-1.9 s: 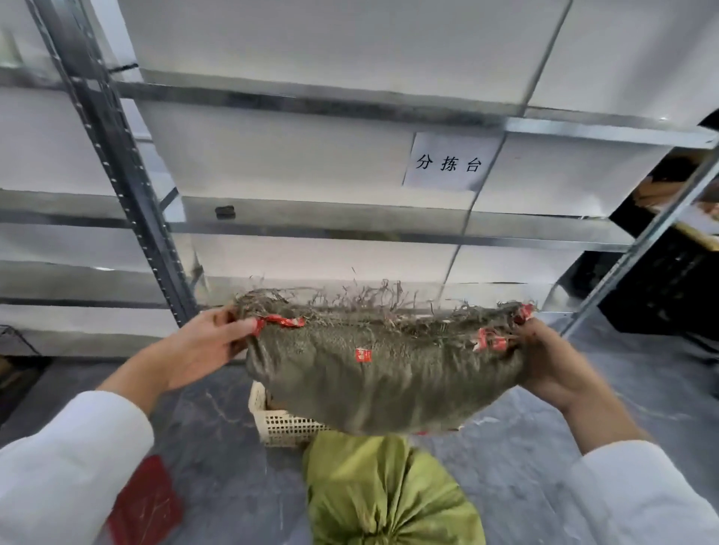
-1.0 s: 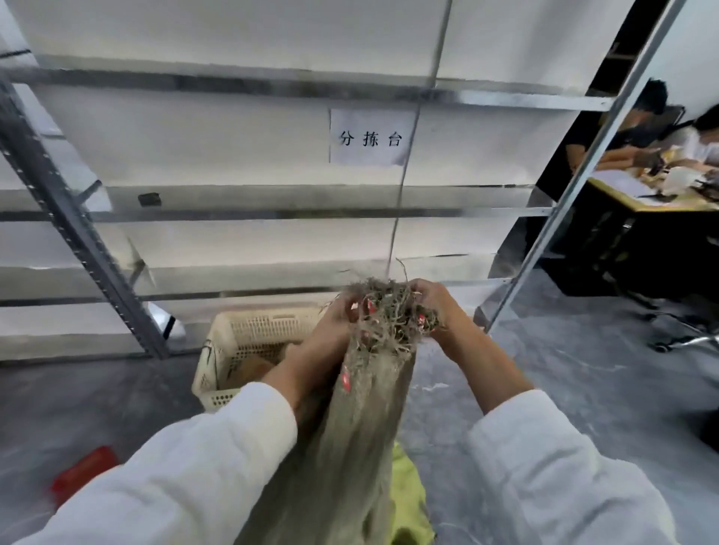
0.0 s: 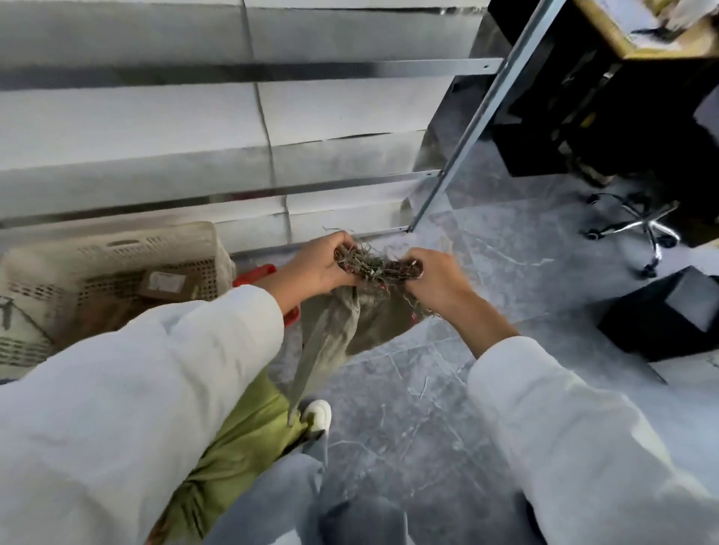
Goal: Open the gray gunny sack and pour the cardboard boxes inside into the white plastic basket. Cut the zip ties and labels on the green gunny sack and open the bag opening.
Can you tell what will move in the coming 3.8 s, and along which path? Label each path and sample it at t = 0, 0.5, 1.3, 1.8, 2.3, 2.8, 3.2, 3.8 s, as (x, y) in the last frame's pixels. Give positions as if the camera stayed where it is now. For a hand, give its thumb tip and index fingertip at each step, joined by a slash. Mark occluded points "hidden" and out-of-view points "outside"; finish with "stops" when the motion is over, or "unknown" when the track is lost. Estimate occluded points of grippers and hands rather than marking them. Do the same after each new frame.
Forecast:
gray gunny sack: (348, 320) (385, 266) (390, 331) stops
left hand: (365, 284)/(360, 252) (401, 210)/(393, 186) (378, 386)/(389, 375) (373, 355)/(375, 338) (206, 528)/(202, 485) outside outside outside
right hand: (413, 285)/(397, 267) (452, 213)/(439, 199) (408, 381)/(403, 372) (396, 362)/(400, 345) (301, 476)/(308, 427) outside/(136, 543) outside outside

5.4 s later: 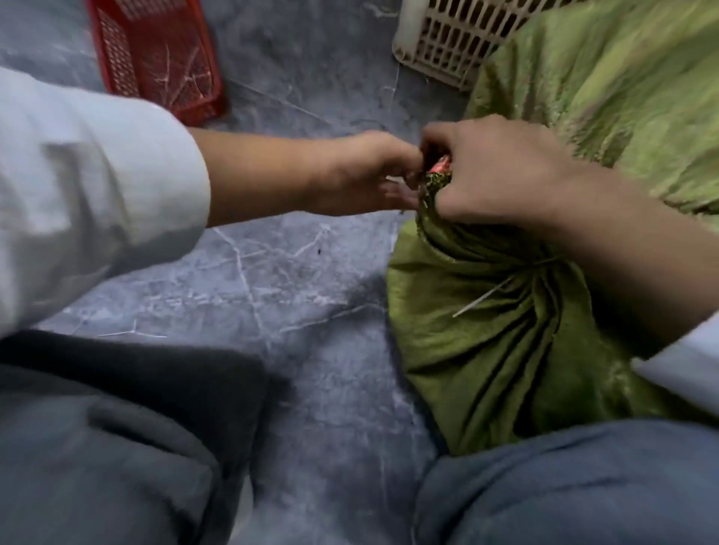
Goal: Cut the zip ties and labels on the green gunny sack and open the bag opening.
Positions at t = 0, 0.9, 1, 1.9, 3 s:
green gunny sack: (550, 275) (573, 229) (614, 237) (608, 284) (601, 296)
left hand: (417, 184)/(435, 177) (472, 261)/(488, 202) (524, 261)/(542, 211) (421, 312)/(391, 308) (528, 137)/(545, 138)
right hand: (431, 184)/(423, 155) (469, 314)/(435, 272) (524, 305)/(491, 265) (504, 251)/(516, 211) (599, 183)/(557, 193)

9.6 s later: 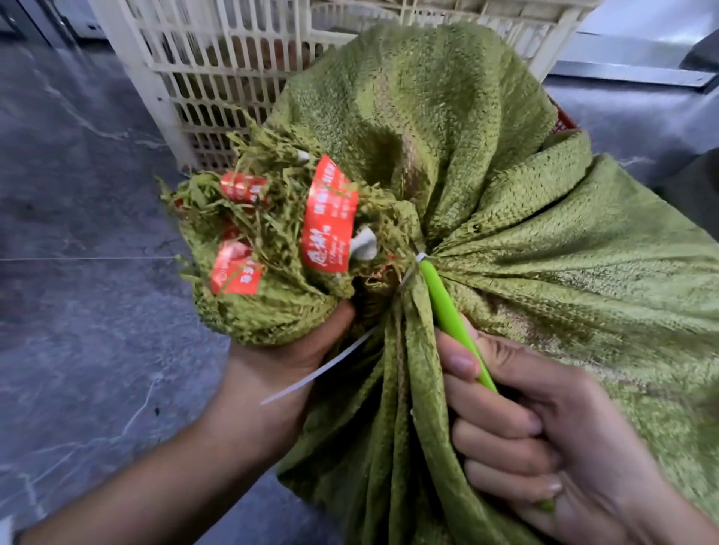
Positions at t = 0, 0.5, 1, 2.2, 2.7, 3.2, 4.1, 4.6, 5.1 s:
green gunny sack: hidden hidden (412, 277) (315, 324) (212, 304) (212, 304) (331, 242) (366, 253) hidden
green utility knife: (472, 354) (478, 367) (510, 275) outside outside outside (128, 83) (206, 104) hidden
white zip tie: (354, 346) (354, 346) (354, 346) hidden outside hidden hidden hidden hidden
right hand: (437, 329)/(440, 346) (469, 341)/(472, 357) (505, 195)/(478, 237) outside outside outside (140, 76)/(148, 112) (179, 204)/(138, 150) unknown

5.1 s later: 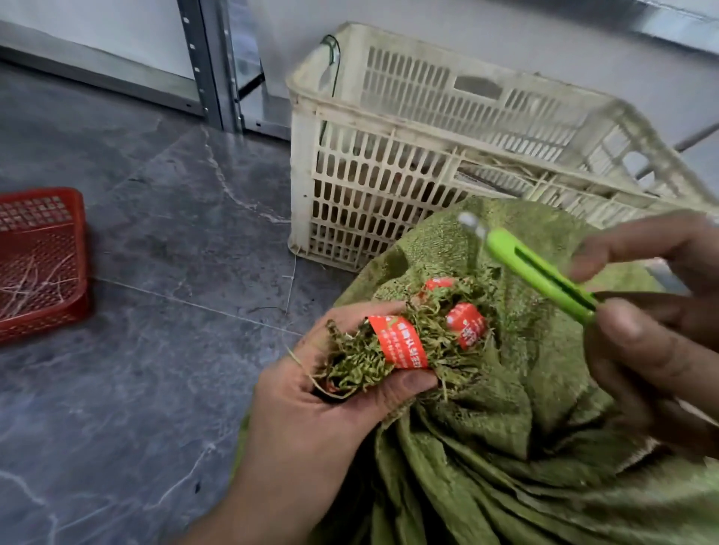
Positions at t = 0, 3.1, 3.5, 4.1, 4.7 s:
green utility knife: hidden hidden (586, 352) (599, 342) (621, 381)

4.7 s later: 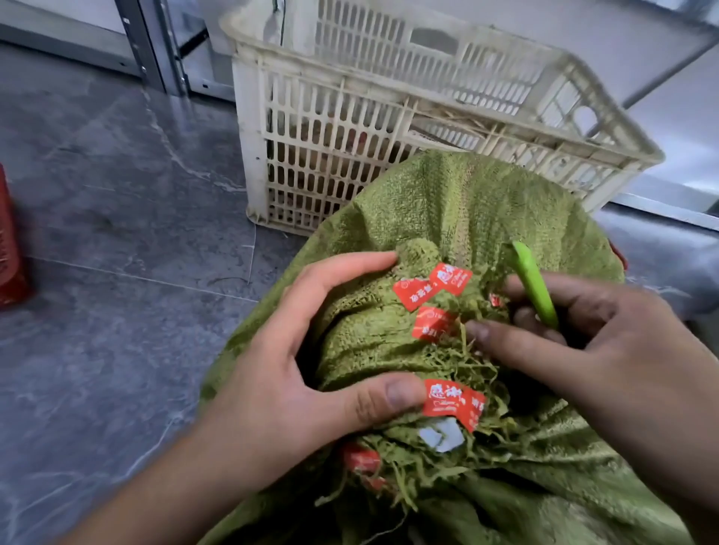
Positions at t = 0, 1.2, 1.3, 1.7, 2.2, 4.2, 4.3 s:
green gunny sack: (461, 371) (445, 396) (446, 389) (467, 395) (485, 391) hidden hidden
green utility knife: (536, 292) (549, 227) (533, 242) (541, 262) (553, 270) hidden hidden
left hand: (430, 406)/(398, 262) (365, 297)/(368, 278) (361, 290)/(372, 272) (391, 353)/(388, 286) (405, 390)/(415, 339) unknown
right hand: (467, 340)/(490, 290) (500, 210)/(470, 280) (555, 186)/(474, 301) (495, 328)/(452, 305) (504, 294)/(482, 294) unknown

